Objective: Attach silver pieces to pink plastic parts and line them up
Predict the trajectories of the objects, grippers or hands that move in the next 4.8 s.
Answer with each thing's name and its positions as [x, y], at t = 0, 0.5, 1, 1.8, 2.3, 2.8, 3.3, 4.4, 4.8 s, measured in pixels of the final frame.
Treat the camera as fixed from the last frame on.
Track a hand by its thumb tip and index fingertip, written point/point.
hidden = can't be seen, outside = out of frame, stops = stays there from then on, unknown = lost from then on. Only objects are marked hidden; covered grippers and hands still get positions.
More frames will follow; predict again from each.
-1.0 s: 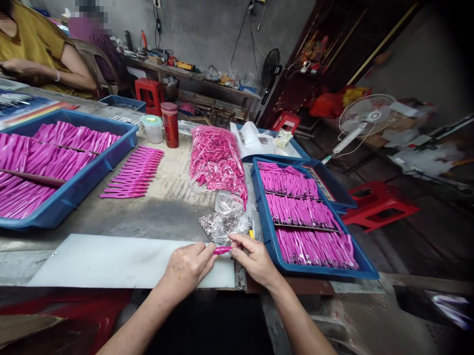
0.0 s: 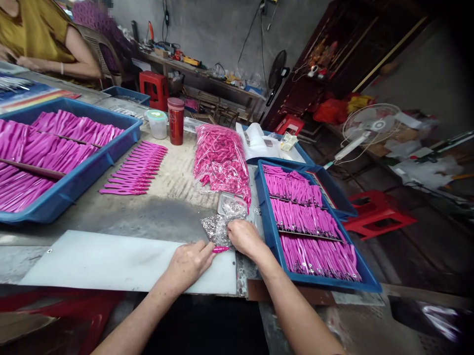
right hand: [231, 229]/[230, 233] [233, 231]/[230, 232] [234, 227]/[231, 234] [222, 245]/[221, 253] [224, 247]/[222, 256] [225, 249]/[224, 258] [223, 247]/[225, 254] [232, 229]/[231, 233] [233, 229]/[230, 233]

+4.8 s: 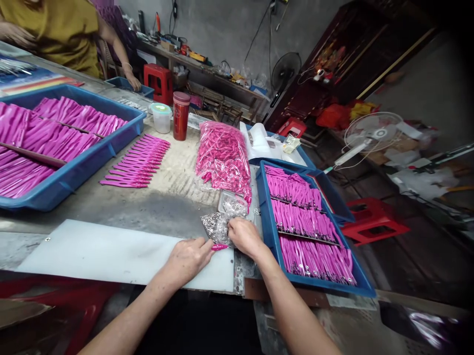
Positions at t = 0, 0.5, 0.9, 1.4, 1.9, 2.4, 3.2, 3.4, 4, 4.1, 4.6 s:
pink plastic assembly with dark pink tip: [217, 247] [218, 246] [217, 246] [217, 247] [217, 248] [215, 248] [214, 248] [213, 248] [214, 250] [211, 243] [130, 196]
left hand: [212, 249]/[209, 249] [213, 249]/[210, 248] [213, 249]/[211, 246] [213, 249]/[211, 247] [213, 250]/[208, 251] [212, 250]/[209, 251] [213, 250]/[210, 250] [213, 251]/[211, 250] [213, 255]/[208, 253] [205, 247]/[200, 245] [131, 199]/[130, 199]
right hand: [232, 227]/[229, 231] [235, 251]/[235, 260] [232, 256]/[231, 265] [233, 259]/[230, 265] [224, 248]/[224, 256] [222, 246]/[223, 255] [220, 244]/[218, 248] [217, 245]/[218, 254] [220, 245]/[216, 251] [221, 249]/[217, 244] [217, 255]/[213, 247]

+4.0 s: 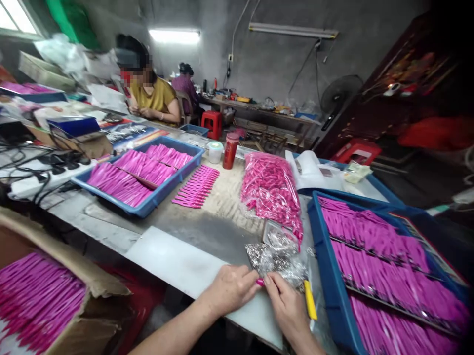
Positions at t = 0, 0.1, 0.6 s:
pink plastic assembly with dark pink tip: [260, 282] [257, 273] [191, 212]
left hand: [259, 286]/[254, 283] [251, 275]/[246, 272] [191, 215]/[190, 214]
right hand: [267, 277]/[263, 284] [269, 283]/[264, 276] [263, 289]/[258, 278]

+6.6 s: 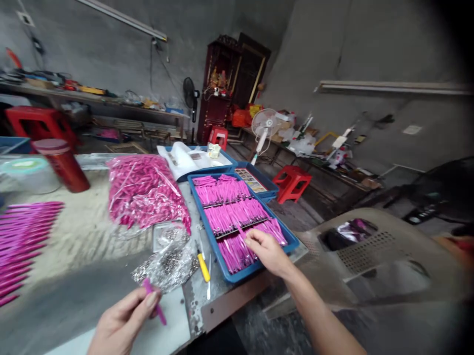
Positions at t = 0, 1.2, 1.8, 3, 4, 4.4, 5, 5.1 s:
long pink plastic part: [154, 301] [165, 313] [165, 315] [165, 315] [161, 299] [157, 296] [157, 288] [158, 288]
pink plastic part with metal end: [244, 237] [172, 321] [170, 325] [169, 324] [164, 312] [157, 306] hidden hidden
left hand: [164, 298]/[160, 317] [170, 306]/[171, 314] [170, 307]/[173, 313] [170, 307]/[172, 315] [166, 291]/[168, 301] [160, 293]/[164, 302] [161, 296]/[165, 305] [161, 297]/[165, 304]
right hand: [246, 239]/[249, 246] [170, 316]/[175, 328] [169, 318]/[174, 329] [169, 318]/[173, 330] [163, 302]/[167, 313] [162, 285]/[159, 284] [159, 288]/[155, 294] [159, 288]/[155, 295]

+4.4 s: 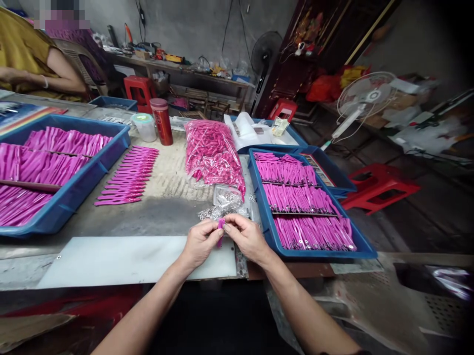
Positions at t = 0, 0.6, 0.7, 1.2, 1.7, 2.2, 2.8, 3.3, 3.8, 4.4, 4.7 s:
long pink plastic part: [220, 231] [220, 226] [220, 226] [222, 227] [219, 234] [218, 247] [222, 239] [212, 227] [202, 221] stops
pink plastic part with metal end: [220, 238] hidden hidden hidden [218, 241] [215, 256] hidden hidden hidden hidden hidden
small dark pink plastic cap: hidden hidden hidden hidden hidden hidden hidden hidden hidden [199, 177] [212, 200]
left hand: [223, 230]/[224, 237] [222, 232]/[223, 240] [222, 233]/[224, 240] [223, 234]/[224, 240] [225, 228]/[220, 239] [225, 240]/[216, 255] [228, 241]/[229, 239] [210, 228]/[212, 228] [201, 223]/[203, 223] [199, 222]/[202, 221] [200, 226]/[203, 223]
right hand: [225, 225]/[222, 223] [222, 227]/[218, 230] [222, 227]/[218, 230] [223, 227]/[219, 230] [222, 220]/[218, 223] [224, 231]/[226, 238] [229, 229]/[232, 240] [217, 218]/[218, 229] [198, 180]/[194, 180] [199, 173]/[199, 176] [209, 191]/[211, 189]

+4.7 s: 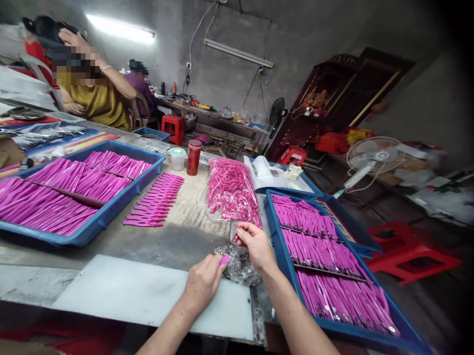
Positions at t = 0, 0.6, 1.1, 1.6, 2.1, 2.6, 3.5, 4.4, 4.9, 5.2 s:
long pink plastic part: [224, 260] [233, 277] [236, 278] [233, 282] [233, 287] [234, 291] [237, 298] [234, 290] [228, 281] [228, 280]
small dark pink plastic cap: [237, 238] [246, 269] [247, 273] [246, 276] [246, 282] [241, 288] [244, 296] [243, 287] [236, 278] [235, 279]
left hand: [222, 264]/[224, 261] [231, 282]/[232, 278] [234, 285]/[233, 282] [232, 288]/[232, 284] [232, 292]/[231, 288] [232, 295]/[232, 292] [235, 303]/[235, 297] [233, 293]/[232, 287] [226, 283]/[226, 280] [227, 282]/[225, 280]
right hand: [236, 229]/[236, 226] [251, 258]/[250, 266] [252, 263]/[251, 271] [253, 271]/[251, 271] [253, 281]/[251, 276] [248, 287]/[244, 283] [244, 299]/[237, 296] [249, 289]/[244, 278] [253, 259]/[247, 261] [248, 260]/[246, 266]

